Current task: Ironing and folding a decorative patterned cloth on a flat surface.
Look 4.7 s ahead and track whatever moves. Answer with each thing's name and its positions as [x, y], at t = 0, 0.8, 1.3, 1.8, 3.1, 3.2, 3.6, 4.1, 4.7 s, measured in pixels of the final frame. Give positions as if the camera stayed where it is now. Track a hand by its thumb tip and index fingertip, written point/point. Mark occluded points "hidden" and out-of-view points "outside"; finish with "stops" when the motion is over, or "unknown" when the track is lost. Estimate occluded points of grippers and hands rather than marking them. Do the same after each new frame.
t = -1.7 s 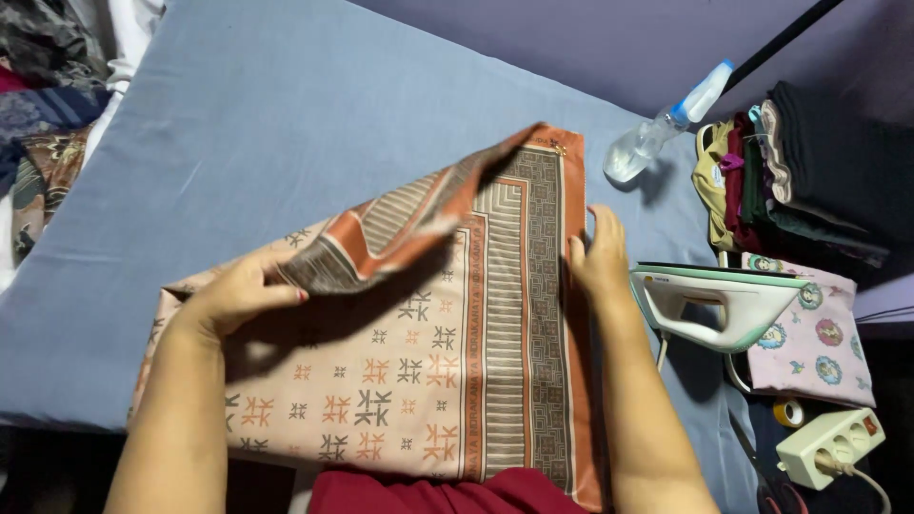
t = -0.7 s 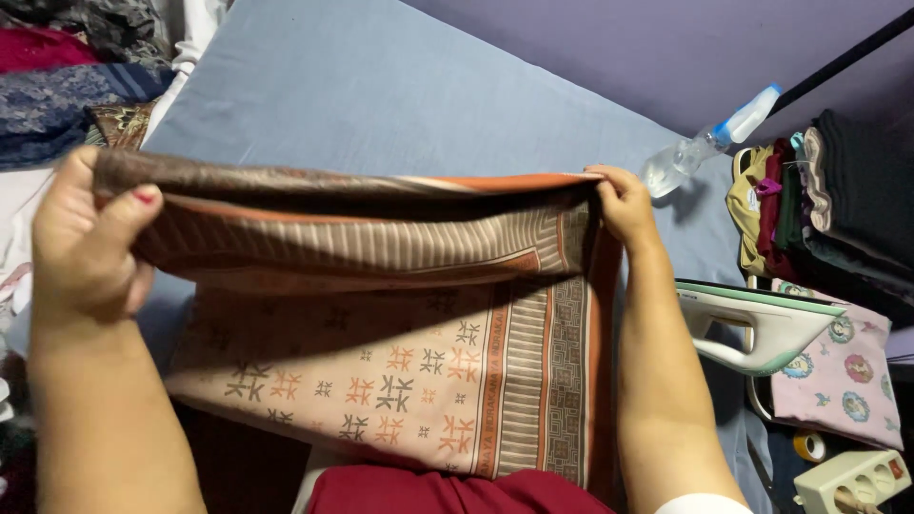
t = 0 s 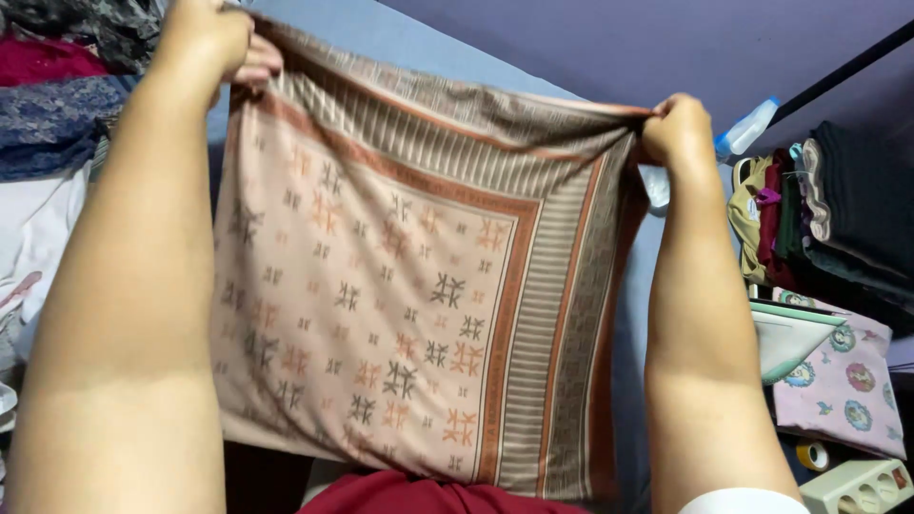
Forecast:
peach and orange patterned scarf: [421, 271] [413, 151] [414, 202] [410, 221] [410, 218] [409, 218] [404, 214] [398, 207] [410, 201]
white and mint green iron: [785, 336] [785, 336] [785, 336] [785, 336] [486, 355] [463, 358] [348, 373] [285, 287] [529, 233]
left hand: [251, 36]/[251, 41] [144, 200]/[141, 180] [253, 291]/[228, 277] [187, 338]/[199, 332] [222, 322]/[205, 334] [221, 322]/[205, 334] [218, 321]/[202, 336] [213, 316]/[204, 334] [250, 223]/[219, 234]
right hand: [661, 117]/[660, 110] [680, 266]/[683, 266] [589, 371]/[584, 355] [587, 373]/[583, 365] [502, 333]/[521, 314] [478, 340]/[503, 326] [363, 361]/[394, 344] [299, 272]/[335, 261] [541, 207]/[566, 216]

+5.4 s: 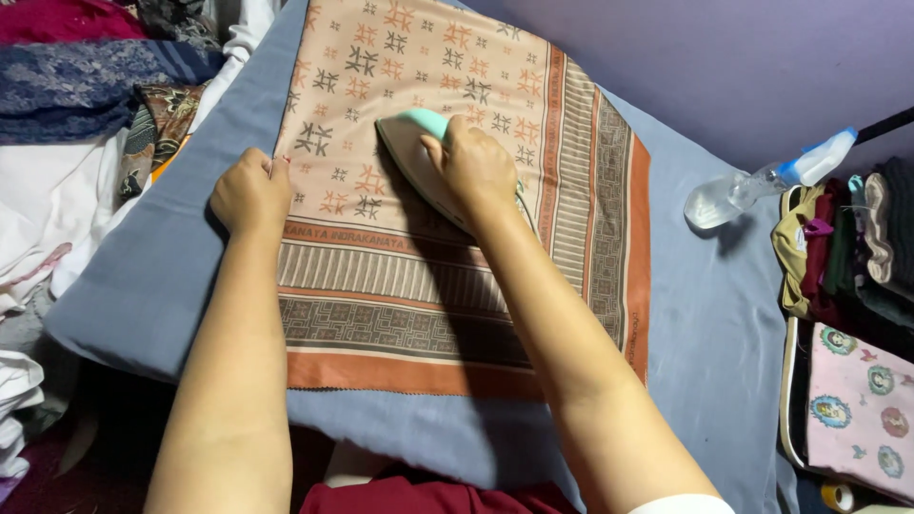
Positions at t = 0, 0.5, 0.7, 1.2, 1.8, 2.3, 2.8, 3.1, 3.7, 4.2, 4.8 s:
peach and orange patterned scarf: [450, 214] [459, 213] [456, 206] [447, 198] [451, 214] [450, 244] [442, 269] [424, 252] [420, 342] [427, 336] [426, 322]
white and mint green iron: [436, 164] [621, 238] [611, 258] [421, 269] [723, 335] [773, 421] [789, 454] stops
left hand: [285, 160]/[268, 174] [286, 161]/[268, 175] [287, 172]/[262, 189] [259, 220]/[248, 230] [258, 227]/[239, 238] [265, 354]/[255, 348] [211, 331]/[217, 317] [184, 340]/[184, 327] [180, 483]/[191, 470] [224, 308]/[190, 306] [257, 249]/[234, 254]
right hand: [430, 140]/[465, 141] [627, 206]/[656, 221] [621, 231]/[652, 237] [416, 245]/[451, 237] [748, 318]/[769, 336] [763, 449]/[757, 437] [492, 401]/[518, 370] [624, 387]/[615, 363] outside/[590, 512] [622, 330]/[623, 313] [595, 190]/[598, 191]

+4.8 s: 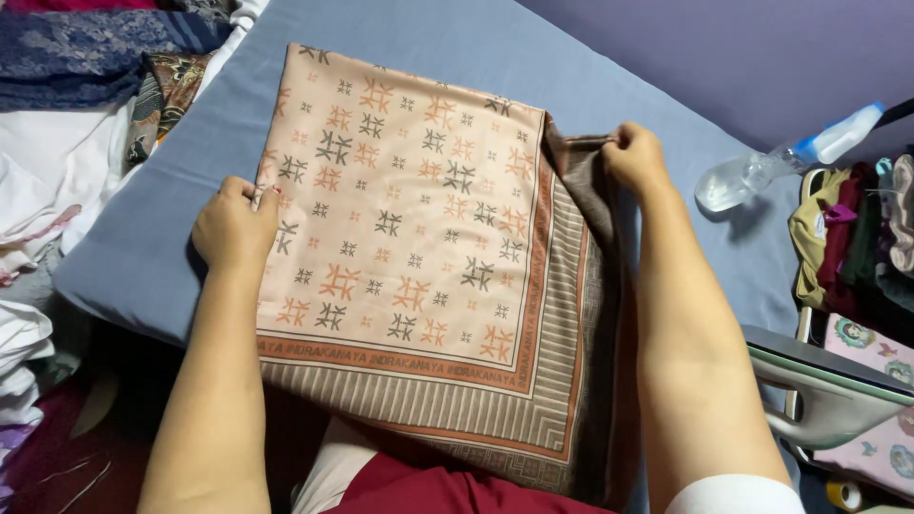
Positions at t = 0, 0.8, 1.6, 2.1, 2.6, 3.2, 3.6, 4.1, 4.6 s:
peach and orange patterned scarf: [436, 271] [442, 263] [441, 274] [436, 270] [437, 244] [442, 259] stops
white and mint green iron: [828, 393] [828, 393] [704, 289] [435, 233] [417, 115] [642, 194] [421, 231] [647, 286] [797, 316]
left hand: [272, 191]/[250, 196] [287, 216]/[255, 219] [264, 198]/[259, 205] [261, 162]/[248, 172] [266, 155]/[243, 171] [272, 153]/[245, 171] [254, 196]/[239, 214] [255, 195]/[238, 210] [262, 228]/[231, 236]
right hand: [609, 144]/[613, 145] [667, 367]/[670, 357] [743, 310]/[773, 294] [452, 221]/[452, 183] [429, 93]/[447, 81] [659, 169]/[684, 168] [448, 213]/[454, 187] [660, 265]/[687, 261] [813, 344]/[845, 343]

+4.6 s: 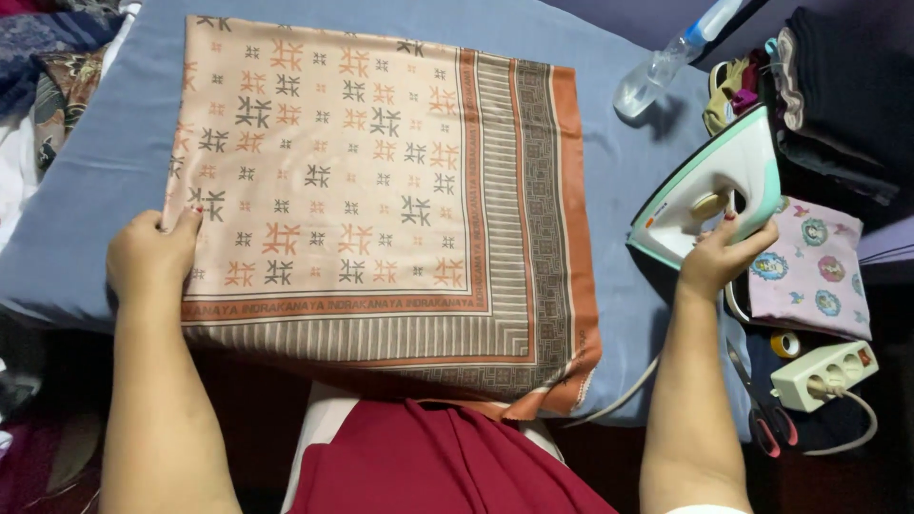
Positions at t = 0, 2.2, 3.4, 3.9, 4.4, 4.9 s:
peach and orange patterned scarf: [386, 214] [375, 249] [370, 209] [369, 207] [365, 194] [383, 206]
white and mint green iron: [711, 196] [695, 290] stops
left hand: [197, 212]/[167, 227] [2, 366]/[3, 327] [186, 148]/[139, 137] [176, 301]/[155, 289] [134, 251]/[126, 259] outside
right hand: [728, 217]/[753, 210] [714, 338]/[699, 320] [558, 149]/[568, 128] [545, 287]/[538, 263] [560, 264]/[551, 247] [749, 211]/[729, 205]

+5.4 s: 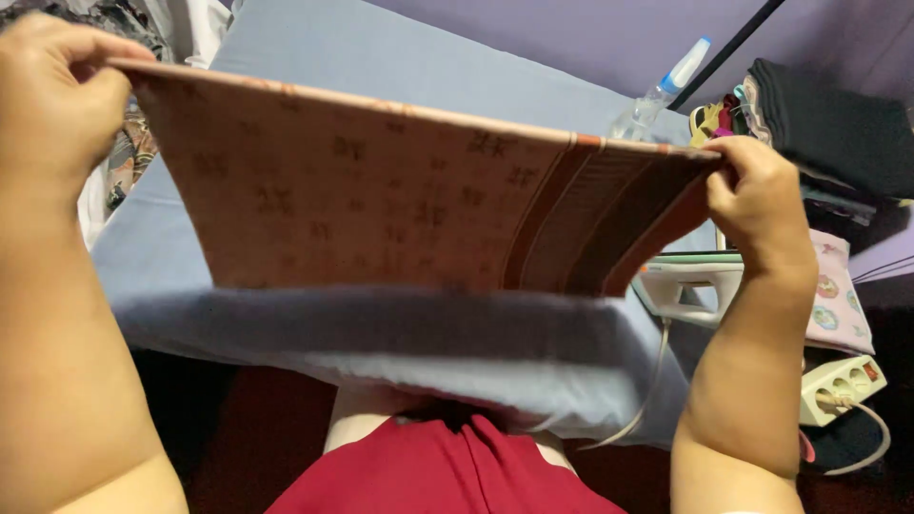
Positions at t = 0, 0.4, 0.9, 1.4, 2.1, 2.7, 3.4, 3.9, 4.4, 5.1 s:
peach and orange patterned scarf: [414, 200] [416, 185] [413, 249] [404, 250] stops
white and mint green iron: [688, 287] [688, 287] [688, 287] [693, 289] [410, 216] [352, 174] [500, 232] [641, 253] [645, 207] [345, 298]
left hand: [116, 88]/[139, 64] [172, 232]/[186, 220] [236, 328]/[235, 316] [392, 244]/[367, 205] [343, 206]/[320, 169] [312, 241]/[271, 209] [305, 239]/[270, 208] [296, 241]/[260, 211] [229, 297]/[182, 283] [216, 315]/[199, 335]
right hand: [712, 176]/[704, 160] [671, 265]/[652, 242] [604, 352]/[594, 328] [679, 315]/[718, 312] [436, 222]/[438, 188] [382, 183]/[379, 156] [517, 232]/[536, 214] [654, 238]/[678, 234] [676, 225]/[697, 208] [344, 325]/[353, 301]

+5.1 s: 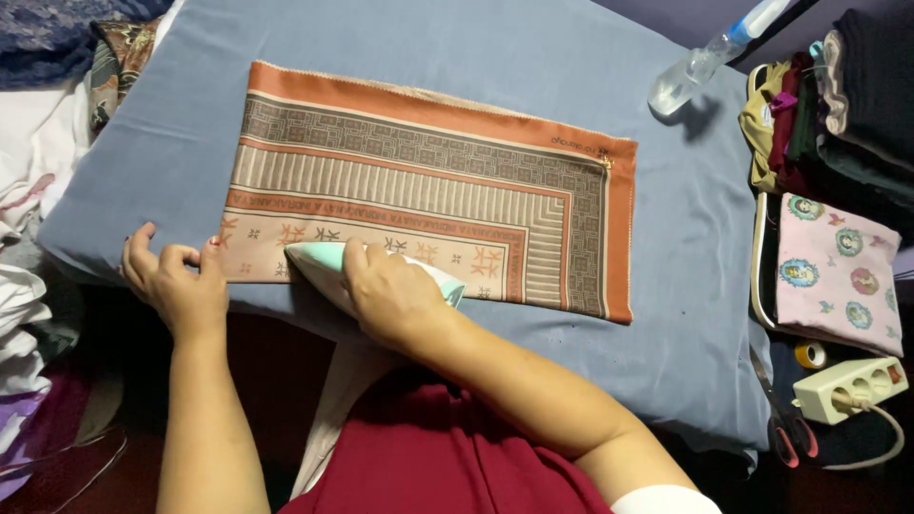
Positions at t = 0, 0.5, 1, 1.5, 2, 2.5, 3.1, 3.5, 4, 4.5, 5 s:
peach and orange patterned scarf: [428, 193] [428, 193] [428, 193] [428, 193] [424, 210] [412, 201] [471, 206] [554, 102] outside [516, 122] [511, 114]
white and mint green iron: [364, 278] [609, 301] [747, 232] [746, 290] [728, 263] stops
left hand: [217, 248]/[199, 269] [215, 249]/[199, 268] [239, 297]/[212, 291] [340, 293]/[346, 281] [340, 280]/[353, 276] [337, 283]/[350, 282] [293, 269]/[297, 250] outside outside [404, 212]/[400, 209] [373, 273]/[350, 244]
right hand: [355, 279]/[366, 254] [627, 280]/[650, 272] [766, 256]/[791, 252] [717, 324]/[749, 325] [507, 178]/[506, 162] [395, 124]/[398, 106] [610, 39]/[598, 54] outside outside [597, 248]/[594, 243] [626, 295]/[638, 282]

